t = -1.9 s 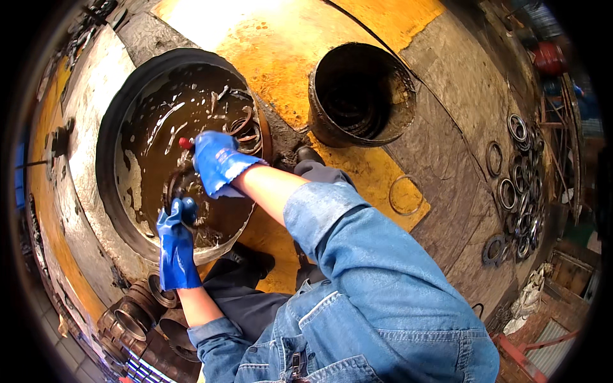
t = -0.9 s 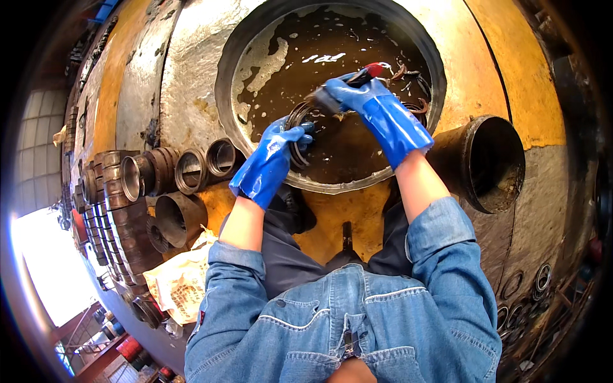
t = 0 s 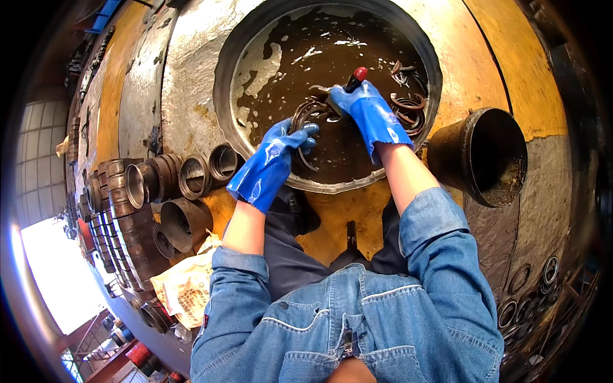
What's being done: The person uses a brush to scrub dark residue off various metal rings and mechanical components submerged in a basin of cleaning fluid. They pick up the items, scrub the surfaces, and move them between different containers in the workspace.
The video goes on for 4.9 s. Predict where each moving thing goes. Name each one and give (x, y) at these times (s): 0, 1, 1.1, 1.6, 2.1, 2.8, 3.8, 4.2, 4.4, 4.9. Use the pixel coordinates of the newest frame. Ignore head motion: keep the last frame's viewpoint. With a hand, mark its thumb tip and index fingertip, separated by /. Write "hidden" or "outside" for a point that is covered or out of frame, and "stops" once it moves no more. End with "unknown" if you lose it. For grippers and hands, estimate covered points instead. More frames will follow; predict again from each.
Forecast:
red-tipped black brush: (346, 92) (314, 101) (338, 93) (334, 96) (334, 94) (368, 83) (336, 89) (335, 93) (353, 97) (368, 80)
bunch of thin metal rings: (309, 130) (297, 140) (301, 132) (299, 134) (299, 134) (306, 132) (298, 131) (301, 131) (310, 134) (312, 126)
left hand: (303, 128)/(309, 120) (295, 135)/(298, 125) (294, 135)/(297, 124) (295, 132)/(299, 121) (299, 133)/(302, 120) (299, 121)/(310, 120) (298, 132)/(300, 118) (301, 129)/(304, 120) (313, 127)/(314, 123) (306, 115)/(311, 115)
right hand: (336, 94)/(343, 100) (306, 103)/(318, 113) (320, 92)/(329, 104) (321, 90)/(331, 98) (321, 94)/(329, 101) (352, 84)/(360, 90) (322, 91)/(329, 96) (328, 94)/(337, 97) (343, 100)/(354, 100) (355, 79)/(363, 83)

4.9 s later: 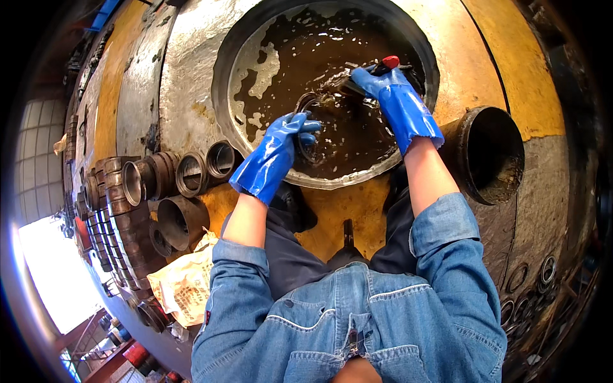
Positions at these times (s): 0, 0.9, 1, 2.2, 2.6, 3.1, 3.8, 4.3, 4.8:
red-tipped black brush: (366, 79) (334, 85) (330, 86) (372, 79) (311, 97) (318, 92) (352, 98) (366, 81) (330, 89)
bunch of thin metal rings: (309, 124) (313, 128) (304, 130) (308, 125) (296, 139) (302, 135) (310, 135) (305, 128) (299, 127)
left hand: (303, 113)/(309, 113) (294, 129)/(297, 117) (296, 129)/(298, 116) (307, 119)/(313, 116) (298, 130)/(301, 117) (301, 130)/(305, 116) (310, 126)/(312, 124) (306, 120)/(314, 117) (293, 126)/(295, 119)
right hand: (353, 77)/(360, 82) (308, 91)/(314, 97) (314, 89)/(322, 95) (356, 78)/(367, 84) (303, 96)/(311, 107) (312, 98)/(317, 98) (343, 106)/(350, 100) (355, 81)/(365, 86) (320, 89)/(333, 95)

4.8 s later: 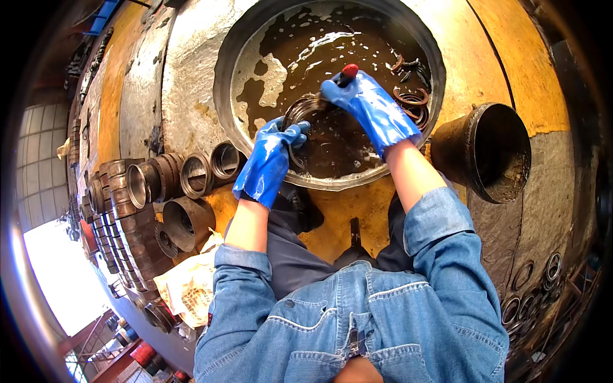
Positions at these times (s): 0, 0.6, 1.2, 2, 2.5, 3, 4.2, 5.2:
red-tipped black brush: (334, 87) (348, 91) (363, 80) (306, 104) (362, 89) (333, 89) (364, 79) (312, 96)
bunch of thin metal rings: (303, 126) (305, 133) (307, 130) (297, 141) (313, 125) (301, 130) (313, 114) (294, 140)
left hand: (297, 126)/(299, 118) (306, 128)/(310, 121) (305, 119)/(310, 115) (299, 128)/(304, 120) (314, 115)/(318, 115) (297, 123)/(304, 118) (315, 115)/(321, 112) (297, 126)/(300, 117)
right hand: (324, 87)/(337, 94) (339, 93)/(349, 96) (348, 79)/(355, 86) (298, 99)/(312, 107) (349, 88)/(360, 91) (319, 87)/(317, 96) (354, 76)/(360, 85) (295, 97)/(301, 105)

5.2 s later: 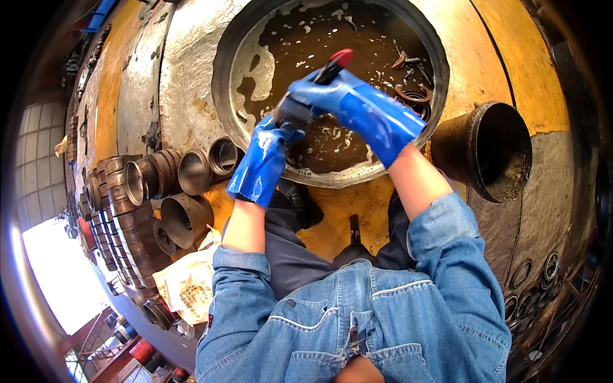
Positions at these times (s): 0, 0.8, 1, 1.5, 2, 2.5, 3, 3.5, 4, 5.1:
red-tipped black brush: (311, 91) (375, 74) (370, 77) (345, 78) (345, 83) (379, 72) (309, 95) (305, 94) (364, 79) (320, 77)
bunch of thin metal rings: (292, 136) (321, 102) (308, 121) (304, 124) (306, 124) (321, 103) (298, 136) (294, 137) (314, 118) (290, 130)
left hand: (296, 122)/(299, 112) (326, 118)/(327, 111) (299, 107)/(311, 111) (294, 116)/(298, 112) (297, 118)/(302, 115) (319, 118)/(322, 111) (300, 117)/(305, 110) (301, 123)/(304, 114) (316, 114)/(319, 116) (293, 120)/(297, 112)
right hand: (294, 92)/(300, 100) (367, 71)/(374, 80) (360, 75)/(367, 84) (330, 78)/(337, 90) (337, 83)/(344, 92) (374, 67)/(379, 77) (308, 87)/(315, 99) (305, 90)/(310, 97) (355, 78)/(363, 83) (312, 77)/(313, 89)

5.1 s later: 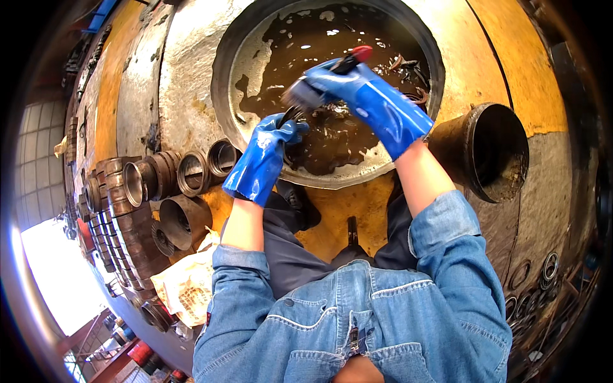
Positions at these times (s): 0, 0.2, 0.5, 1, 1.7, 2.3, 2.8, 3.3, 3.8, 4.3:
red-tipped black brush: (324, 79) (325, 86) (360, 89) (375, 75) (340, 77) (372, 81) (365, 73) (351, 83) (357, 86) (382, 74)
bunch of thin metal rings: (293, 130) (298, 129) (312, 130) (312, 130) (303, 127) (317, 130) (305, 125) (307, 122) (310, 127) (322, 108)
left hand: (296, 120)/(300, 113) (299, 120)/(305, 114) (317, 125)/(318, 124) (315, 109)/(327, 116) (296, 121)/(300, 115) (320, 121)/(326, 121) (301, 110)/(311, 112) (295, 116)/(298, 114) (303, 116)/(307, 115) (329, 115)/(332, 113)
right hand: (315, 78)/(316, 90) (316, 88)/(327, 101) (353, 90)/(359, 91) (369, 74)/(375, 86) (321, 75)/(315, 82) (358, 81)/(364, 89) (354, 74)/(356, 83) (333, 79)/(337, 93) (347, 85)/(355, 91) (377, 65)/(381, 79)

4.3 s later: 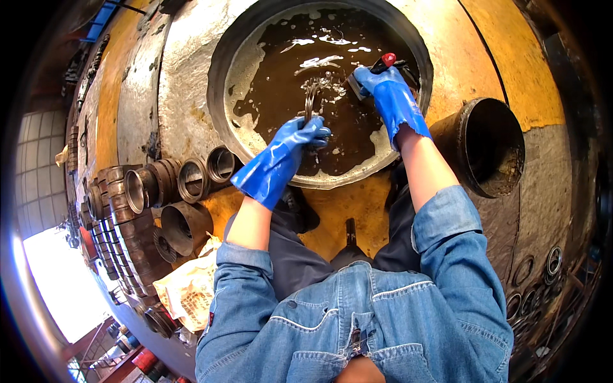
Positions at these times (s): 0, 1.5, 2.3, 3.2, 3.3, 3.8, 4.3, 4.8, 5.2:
red-tipped black brush: (369, 76) (312, 97) (314, 108) (335, 103) (335, 106) (325, 120) (328, 90) (335, 88) (303, 102)
bunch of thin metal rings: (312, 113) (290, 110) (290, 96) (326, 126) (322, 128) (296, 132) stops
left hand: (319, 119)/(323, 117) (269, 98)/(281, 95) (263, 98)/(283, 98) (305, 133)/(308, 131) (305, 121)/(307, 104) (287, 126)/(298, 119) (297, 134)/(300, 123) (297, 123)/(300, 117) (272, 103)/(301, 108)
right hand: (363, 68)/(369, 82) (297, 95)/(294, 83) (301, 105)/(300, 114) (327, 106)/(335, 108) (326, 116)/(337, 119) (319, 125)/(330, 128) (319, 90)/(326, 99) (325, 89)/(333, 93) (291, 105)/(295, 106)

